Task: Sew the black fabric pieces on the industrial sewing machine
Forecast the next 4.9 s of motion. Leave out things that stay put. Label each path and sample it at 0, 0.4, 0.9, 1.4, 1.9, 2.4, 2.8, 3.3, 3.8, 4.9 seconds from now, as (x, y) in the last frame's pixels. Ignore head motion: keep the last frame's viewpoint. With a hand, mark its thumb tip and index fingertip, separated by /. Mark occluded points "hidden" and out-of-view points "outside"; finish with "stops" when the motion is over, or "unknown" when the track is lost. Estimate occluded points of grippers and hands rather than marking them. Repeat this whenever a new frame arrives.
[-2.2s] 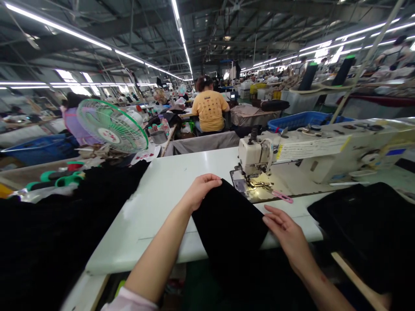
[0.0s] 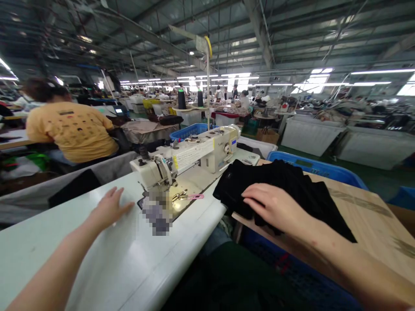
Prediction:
stack of black fabric pieces: (302, 197) (302, 197) (302, 197) (309, 193) (296, 167) (280, 173) (257, 182) stops
black fabric piece with label: hidden hidden hidden hidden (237, 179) (242, 186) (246, 186) (235, 194) (219, 172) (172, 264)
left hand: (132, 199)/(126, 191) (159, 235)/(160, 221) (213, 249)/(215, 229) (292, 233)/(277, 191) (280, 183)/(286, 165) (231, 182)/(227, 181) (237, 168)/(239, 170) (196, 233)/(200, 232) (155, 274)/(160, 256) (154, 250)/(154, 232)
right hand: (247, 200)/(240, 199) (241, 203)/(237, 193) (269, 164)/(268, 159) (328, 188)/(319, 193) (307, 171)/(303, 174) unknown

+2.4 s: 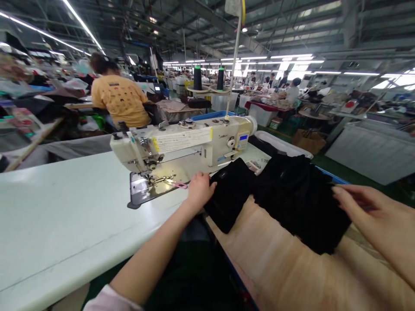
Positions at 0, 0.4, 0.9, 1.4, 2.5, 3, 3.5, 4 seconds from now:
stack of black fabric pieces: (272, 193) (240, 192) stops
black fabric piece with label: (230, 192) (222, 196) (216, 198) (187, 170) (90, 250) (88, 241) (63, 240) (74, 218)
left hand: (216, 183)/(214, 180) (218, 171)/(220, 173) (142, 226)/(151, 225) (84, 249)/(103, 233) (70, 231)/(88, 212) (65, 227)/(75, 206) outside/(18, 207) (7, 207)/(24, 197)

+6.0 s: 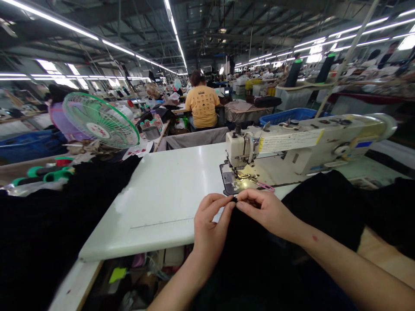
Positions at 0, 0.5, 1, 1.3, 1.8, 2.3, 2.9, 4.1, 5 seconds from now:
black fabric piece with label: (239, 233) (231, 223) (237, 219) (241, 219) (235, 215) (233, 211) (233, 210) (230, 205) (231, 205)
left hand: (231, 204)/(235, 198) (208, 190)/(208, 192) (219, 189)/(217, 179) (238, 188)/(240, 191) (233, 179)/(234, 181) (231, 174)/(232, 176) (231, 173)/(232, 176) (224, 246)/(223, 253) (221, 238)/(224, 250)
right hand: (236, 204)/(235, 206) (253, 205)/(257, 206) (250, 191)/(246, 184) (246, 194)/(245, 185) (243, 199)/(239, 192) (240, 196)/(235, 189) (241, 195)/(235, 189) (231, 239)/(223, 239) (257, 222)/(254, 213)

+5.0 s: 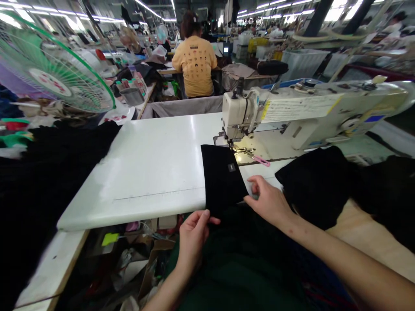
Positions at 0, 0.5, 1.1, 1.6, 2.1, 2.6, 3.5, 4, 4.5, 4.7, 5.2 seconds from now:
black fabric piece with label: (222, 179) (228, 179) (230, 172) (228, 158) (222, 145) (219, 138) (213, 131) (204, 120) (197, 116) stops
black fabric piece with label: (314, 185) (314, 185) (314, 185) (314, 185) (314, 185) (314, 185) (314, 185) (314, 185) (311, 179) (380, 152) (269, 182)
left hand: (210, 210)/(213, 220) (209, 209)/(208, 216) (242, 199)/(242, 200) (240, 182)/(242, 172) (233, 167)/(235, 159) (231, 165)/(232, 161) (227, 155)/(228, 146) (216, 144)/(210, 135) (246, 173)/(249, 164) (270, 164)/(275, 138) (268, 159)/(266, 158)
right hand: (247, 195)/(245, 186) (245, 193)/(250, 202) (252, 197)/(247, 192) (247, 193)/(244, 198) (241, 177)/(237, 179) (238, 163)/(232, 162) (262, 161)/(259, 158) (300, 190)/(299, 181) (330, 167)/(320, 168) (408, 134)/(386, 141) (284, 151)/(281, 139)

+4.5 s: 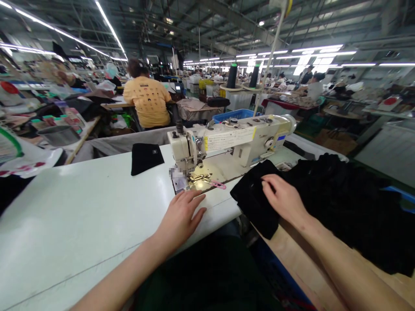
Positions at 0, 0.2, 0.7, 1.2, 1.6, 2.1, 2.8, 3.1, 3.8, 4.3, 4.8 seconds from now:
black fabric piece with label: (259, 195) (284, 170) (219, 216) (220, 238) (219, 240) (214, 244) (194, 229) (198, 233) (187, 228) (188, 221) (188, 220)
left hand: (204, 206)/(207, 195) (216, 197)/(216, 172) (210, 194)/(211, 192) (206, 204)/(210, 207) (201, 204)/(203, 205) (205, 207)/(206, 210) (149, 202)/(148, 205) (182, 201)/(185, 194) (182, 186)/(183, 188) (183, 181)/(184, 184) (183, 181)/(183, 184)
right hand: (265, 183)/(261, 185) (285, 160)/(280, 164) (222, 184)/(220, 172) (215, 207)/(219, 204) (211, 205)/(216, 211) (211, 209)/(211, 215) (212, 196)/(206, 191) (198, 204)/(195, 185) (196, 206)/(191, 203) (196, 202)/(190, 200) (196, 201)/(192, 200)

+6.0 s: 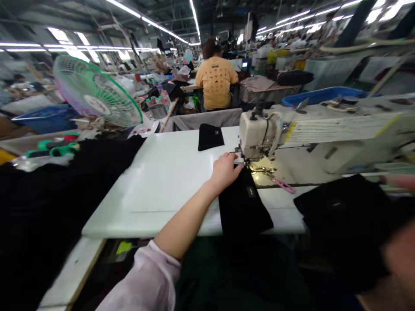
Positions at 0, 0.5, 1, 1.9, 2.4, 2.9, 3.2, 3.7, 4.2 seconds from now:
black fabric piece with label: (243, 200) (240, 202) (238, 203) (238, 201) (241, 207) (242, 209) (240, 202) (238, 194) (235, 187)
left hand: (239, 165)/(236, 162) (216, 247)/(214, 241) (226, 246)/(226, 244) (223, 239)/(225, 243) (225, 243)/(228, 250) (220, 242)/(215, 245) (255, 236)/(259, 233) (258, 225)/(258, 220) (252, 200)/(256, 191)

